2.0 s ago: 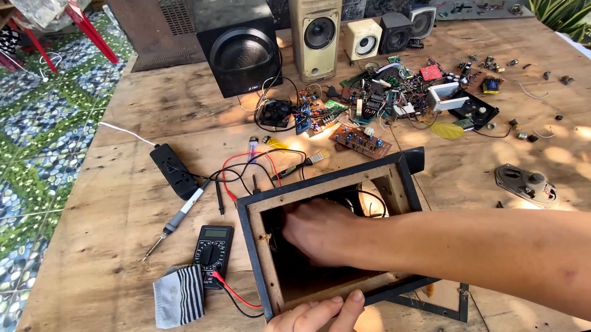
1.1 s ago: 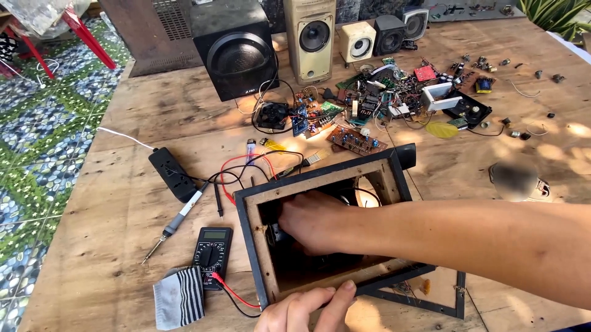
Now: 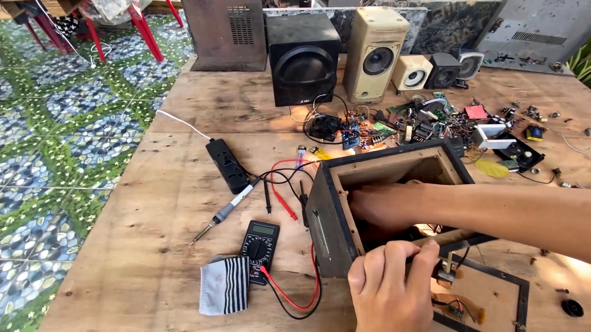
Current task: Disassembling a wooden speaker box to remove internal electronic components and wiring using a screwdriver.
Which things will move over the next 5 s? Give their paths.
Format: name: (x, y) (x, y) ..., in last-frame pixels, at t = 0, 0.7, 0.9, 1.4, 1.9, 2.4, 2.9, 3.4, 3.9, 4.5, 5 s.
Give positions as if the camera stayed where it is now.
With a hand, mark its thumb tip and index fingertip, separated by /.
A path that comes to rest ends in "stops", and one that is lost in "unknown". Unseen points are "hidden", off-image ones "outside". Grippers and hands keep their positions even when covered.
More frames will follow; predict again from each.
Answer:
black wooden speaker box: (388, 210) (406, 224) (408, 226) (413, 229) (423, 222) (412, 223) (414, 218) (415, 222) (403, 235) (399, 233) (397, 227)
clear-handled screwdriver: hidden hidden hidden hidden hidden hidden hidden hidden (505, 249) (474, 295) (426, 270)
left hand: (424, 245)/(433, 249) (431, 268)/(442, 271) (432, 265)/(445, 269) (432, 270)/(451, 271) (450, 275)/(453, 267) (433, 272)/(440, 268) (437, 268)/(441, 259) (448, 247)/(448, 234) outside/(472, 323) (350, 279)/(314, 237) (351, 268)/(324, 238)
right hand: (360, 240)/(348, 226) (359, 245)/(351, 233) (359, 249)/(357, 237) (360, 251)/(356, 239) (359, 254)/(346, 229) (357, 256)/(359, 231) (355, 252)/(353, 229) (410, 199)/(422, 198) (477, 236)/(467, 225) (415, 297)/(437, 233) (377, 259)/(393, 237)

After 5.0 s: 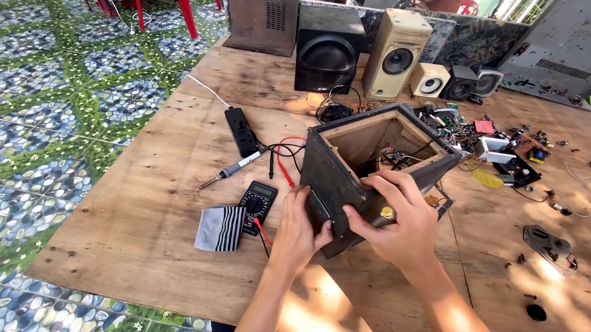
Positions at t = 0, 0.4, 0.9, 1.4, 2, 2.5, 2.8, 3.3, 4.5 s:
black wooden speaker box: (371, 177) (374, 173) (415, 182) (406, 174) (397, 167) (398, 165) (398, 166) (414, 168) (422, 164)
clear-handled screwdriver: (388, 213) (412, 211) (552, 271) (442, 233) (418, 186) (431, 225) (438, 245) (447, 246) (448, 243)
left hand: (329, 219)/(311, 189) (349, 222)/(323, 193) (379, 237)/(370, 214) (422, 187)/(414, 190) (401, 175)/(420, 151) (407, 173)/(407, 174) (424, 197)/(406, 181) (454, 207)/(417, 193) (447, 184)/(434, 189)
right hand: (350, 202)/(365, 183) (371, 203)/(387, 182) outside/(556, 257) (470, 237)/(440, 226) (418, 193)/(413, 176) (423, 225)/(439, 220) (439, 254)/(450, 244) (453, 240)/(458, 252) (497, 225)/(465, 244)

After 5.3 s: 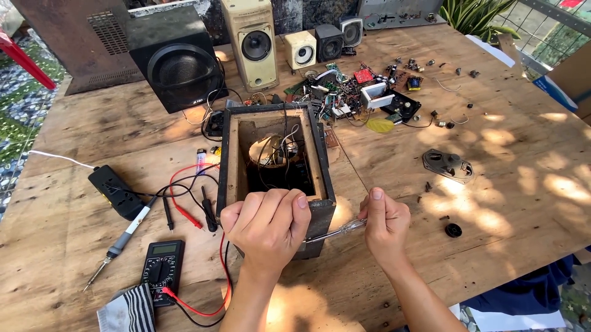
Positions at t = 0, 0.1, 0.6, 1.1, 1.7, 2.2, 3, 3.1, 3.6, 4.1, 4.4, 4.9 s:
black wooden speaker box: (275, 180) (277, 180) (278, 194) (265, 216) (276, 196) (285, 191) (284, 182) (285, 182) (283, 176) stops
clear-handled screwdriver: (349, 227) (350, 226) (349, 230) (317, 292) (184, 298) (213, 273) (216, 259) (215, 253) (225, 249) (225, 244) (229, 244) (232, 245)
left hand: (299, 196)/(300, 198) (299, 196)/(301, 199) (309, 203)/(305, 200) (296, 315)/(283, 279) (177, 293)/(195, 287) (194, 272)/(220, 277) (180, 262)/(220, 260) (177, 251)/(220, 255) (166, 247)/(211, 245) (167, 240)/(208, 244) (165, 237)/(207, 242) (169, 233)/(212, 240)
right hand: (378, 189)/(360, 220) (378, 189)/(360, 220) (367, 205)/(365, 221) (288, 310)/(297, 290) (241, 223)/(266, 207) (259, 218)/(289, 209) (257, 218)/(283, 208) (257, 217)/(283, 207) (257, 234)/(282, 204) (259, 231)/(277, 200) (256, 229)/(275, 201) (261, 224)/(273, 200)

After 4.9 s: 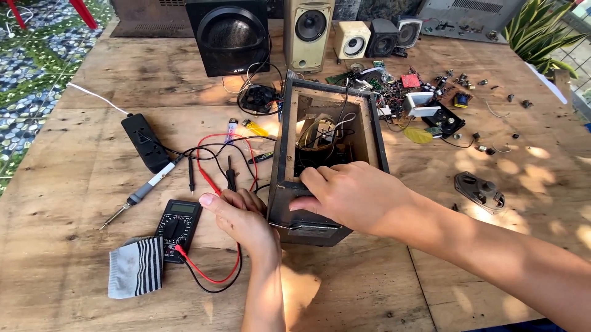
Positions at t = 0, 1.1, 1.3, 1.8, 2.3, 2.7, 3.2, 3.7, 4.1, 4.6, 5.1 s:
black wooden speaker box: (327, 161) (324, 192) (324, 192) (323, 185) (330, 193) (333, 194) (334, 184) (334, 184) (333, 183) (328, 183) (322, 176)
clear-handled screwdriver: (260, 221) (366, 213) (391, 179) (374, 181) (345, 227) (335, 249) (331, 238) (326, 237) (321, 237) (314, 233) (329, 232)
left hand: (203, 195)/(242, 211) (271, 274)/(283, 246) (327, 266)/(305, 245) (325, 243)/(318, 221) (301, 244)/(295, 229) (299, 247)/(257, 212) (298, 236)/(276, 224) (293, 243)/(251, 221) (288, 224)/(284, 232) (284, 224)/(282, 232) (282, 225)/(274, 233)
right hand: (297, 207)/(312, 186) (384, 239)/(368, 223) (388, 213)/(373, 163) (338, 194)/(353, 182) (333, 225)/(347, 211) (302, 237)/(351, 217) (303, 215)/(340, 212) (300, 217)/(337, 213) (298, 217)/(336, 216) (293, 217)/(328, 214) (300, 236)/(323, 198)

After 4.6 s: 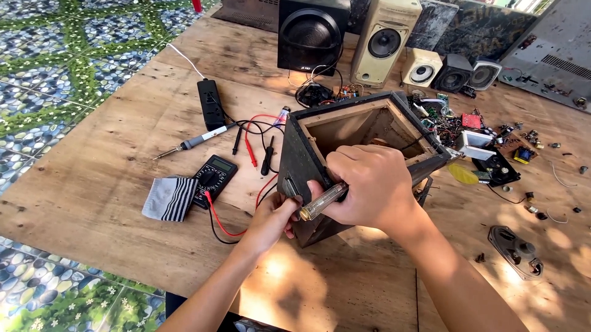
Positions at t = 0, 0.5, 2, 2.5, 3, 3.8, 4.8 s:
black wooden speaker box: (353, 166) (350, 165) (341, 165) (336, 150) (344, 134) (348, 136) (348, 138)
clear-handled screwdriver: (326, 200) (340, 197) (319, 273) (324, 259) (332, 253) (335, 252) (336, 256)
left hand: (301, 202)/(297, 210) (300, 199)/(290, 207) (386, 231)/(369, 179) (353, 187)/(342, 177) (348, 171)/(339, 177) (347, 173)/(340, 178) (352, 173)/(341, 182)
right hand: (313, 180)/(344, 188) (313, 191)/(344, 168) (321, 279)/(319, 263) (320, 263)/(328, 261) (324, 260)/(339, 263) (331, 263)/(344, 258) (331, 268)/(340, 257)

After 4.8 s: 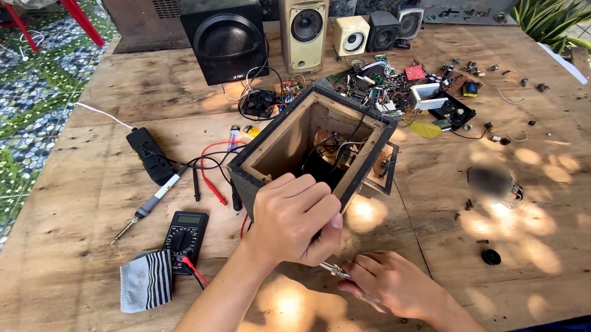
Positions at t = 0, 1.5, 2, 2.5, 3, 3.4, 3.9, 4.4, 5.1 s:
black wooden speaker box: (309, 168) (311, 175) (299, 195) (299, 195) (308, 184) (312, 181) (308, 178) (305, 182) (296, 179)
clear-handled screwdriver: (342, 273) (346, 262) (363, 331) (193, 248) (251, 239) (263, 235) (261, 236) (223, 224) (235, 210)
left hand: (328, 208)/(320, 220) (339, 204)/(328, 215) outside/(336, 311) (191, 252)/(192, 238) (218, 253)/(269, 245) (225, 200)/(264, 220) (233, 192)/(266, 234) (161, 209)/(188, 221) (183, 184)/(204, 191)
right hand: (341, 287)/(346, 272) (345, 277)/(362, 272) outside/(369, 331) (263, 166)/(274, 155) (267, 170)/(269, 139) (277, 159)/(274, 139) (272, 161)/(271, 146) (274, 161)/(270, 137) (270, 164)/(265, 140)

